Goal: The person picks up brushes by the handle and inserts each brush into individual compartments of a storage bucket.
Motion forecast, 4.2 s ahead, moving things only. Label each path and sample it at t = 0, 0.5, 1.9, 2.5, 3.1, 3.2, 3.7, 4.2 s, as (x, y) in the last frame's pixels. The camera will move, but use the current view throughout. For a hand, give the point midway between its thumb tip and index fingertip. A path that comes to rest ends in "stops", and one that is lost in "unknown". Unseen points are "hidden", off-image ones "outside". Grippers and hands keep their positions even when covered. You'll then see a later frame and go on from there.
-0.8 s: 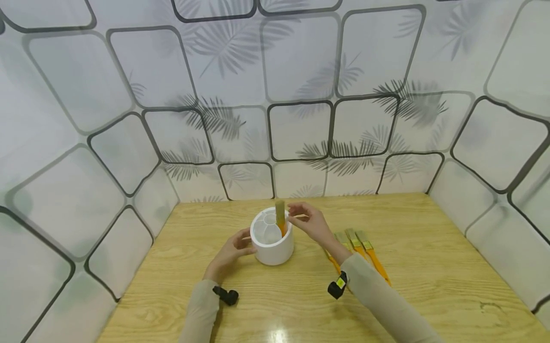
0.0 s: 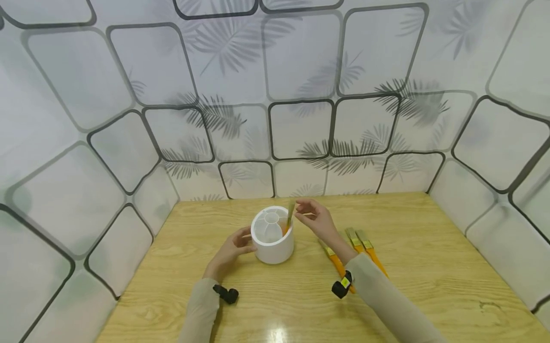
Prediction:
right hand: (296, 208) (299, 208) (310, 208) (315, 208) (319, 208) (320, 209) (323, 209) (328, 211)

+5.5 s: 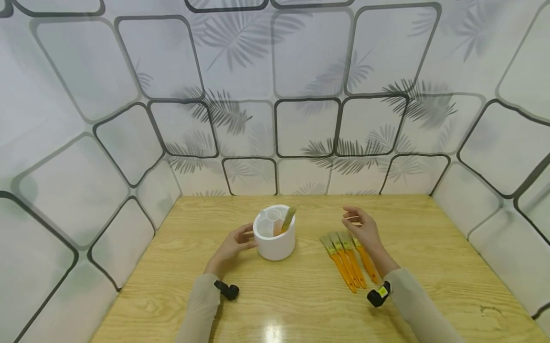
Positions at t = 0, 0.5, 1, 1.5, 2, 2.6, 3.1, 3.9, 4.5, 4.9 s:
right hand: (342, 213) (346, 214) (349, 216) (354, 222) (360, 225) (364, 229) (366, 233) (367, 240) (370, 242) (372, 244)

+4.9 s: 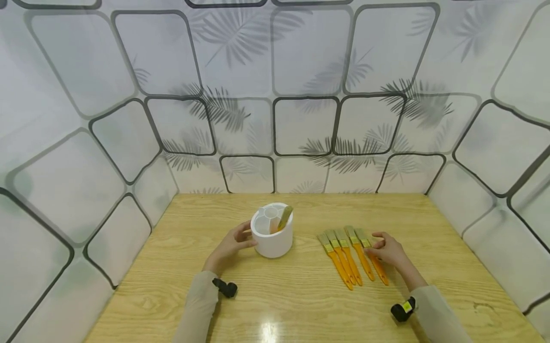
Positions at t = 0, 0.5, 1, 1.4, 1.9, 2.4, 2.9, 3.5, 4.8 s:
orange-handled paintbrush: (371, 254) (371, 254) (371, 255) (371, 254) (372, 253) (372, 252) (372, 250) (370, 248) (363, 238)
right hand: (368, 242) (368, 243) (368, 245) (368, 246) (369, 246) (368, 244) (369, 243) (366, 241) (361, 229)

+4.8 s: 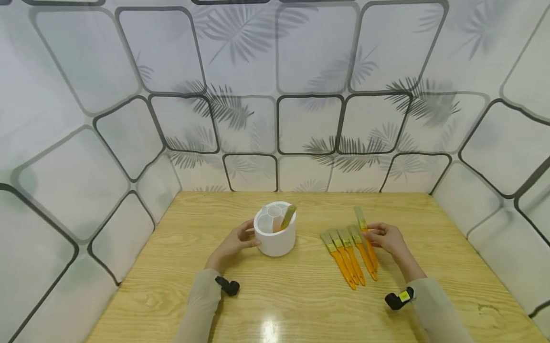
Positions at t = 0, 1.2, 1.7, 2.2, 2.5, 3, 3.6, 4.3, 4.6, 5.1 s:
orange-handled paintbrush: (367, 238) (361, 233) (357, 229) (355, 225) (352, 223) (348, 222) (344, 220) (339, 217) (337, 215) (333, 213)
right hand: (364, 229) (358, 222) (356, 220) (352, 216) (349, 214) (346, 214) (342, 213) (338, 209) (336, 209) (332, 207)

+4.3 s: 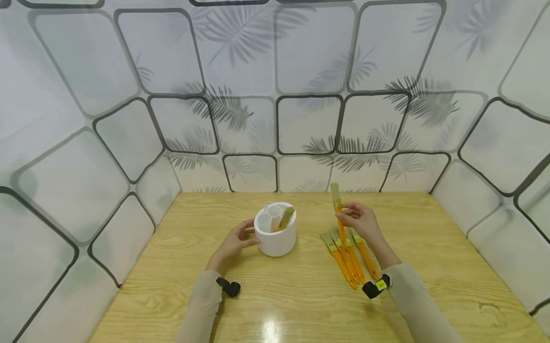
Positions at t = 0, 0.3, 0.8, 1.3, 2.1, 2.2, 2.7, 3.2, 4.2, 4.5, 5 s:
orange-handled paintbrush: (339, 216) (337, 215) (333, 212) (330, 210) (325, 206) (325, 205) (321, 202) (317, 201) (310, 197) (309, 195) (306, 192)
right hand: (338, 209) (336, 208) (332, 207) (329, 205) (325, 202) (324, 201) (321, 197) (317, 196) (311, 195) (310, 193) (306, 192)

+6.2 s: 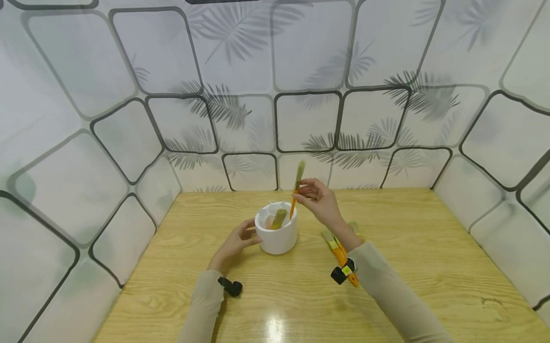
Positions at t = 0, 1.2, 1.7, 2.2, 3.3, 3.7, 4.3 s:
orange-handled paintbrush: (296, 190) (290, 197) (290, 199) (289, 200) (287, 203) (286, 207) (280, 212)
right hand: (296, 191) (290, 198) (290, 200) (289, 201) (288, 205) (288, 205) (295, 204)

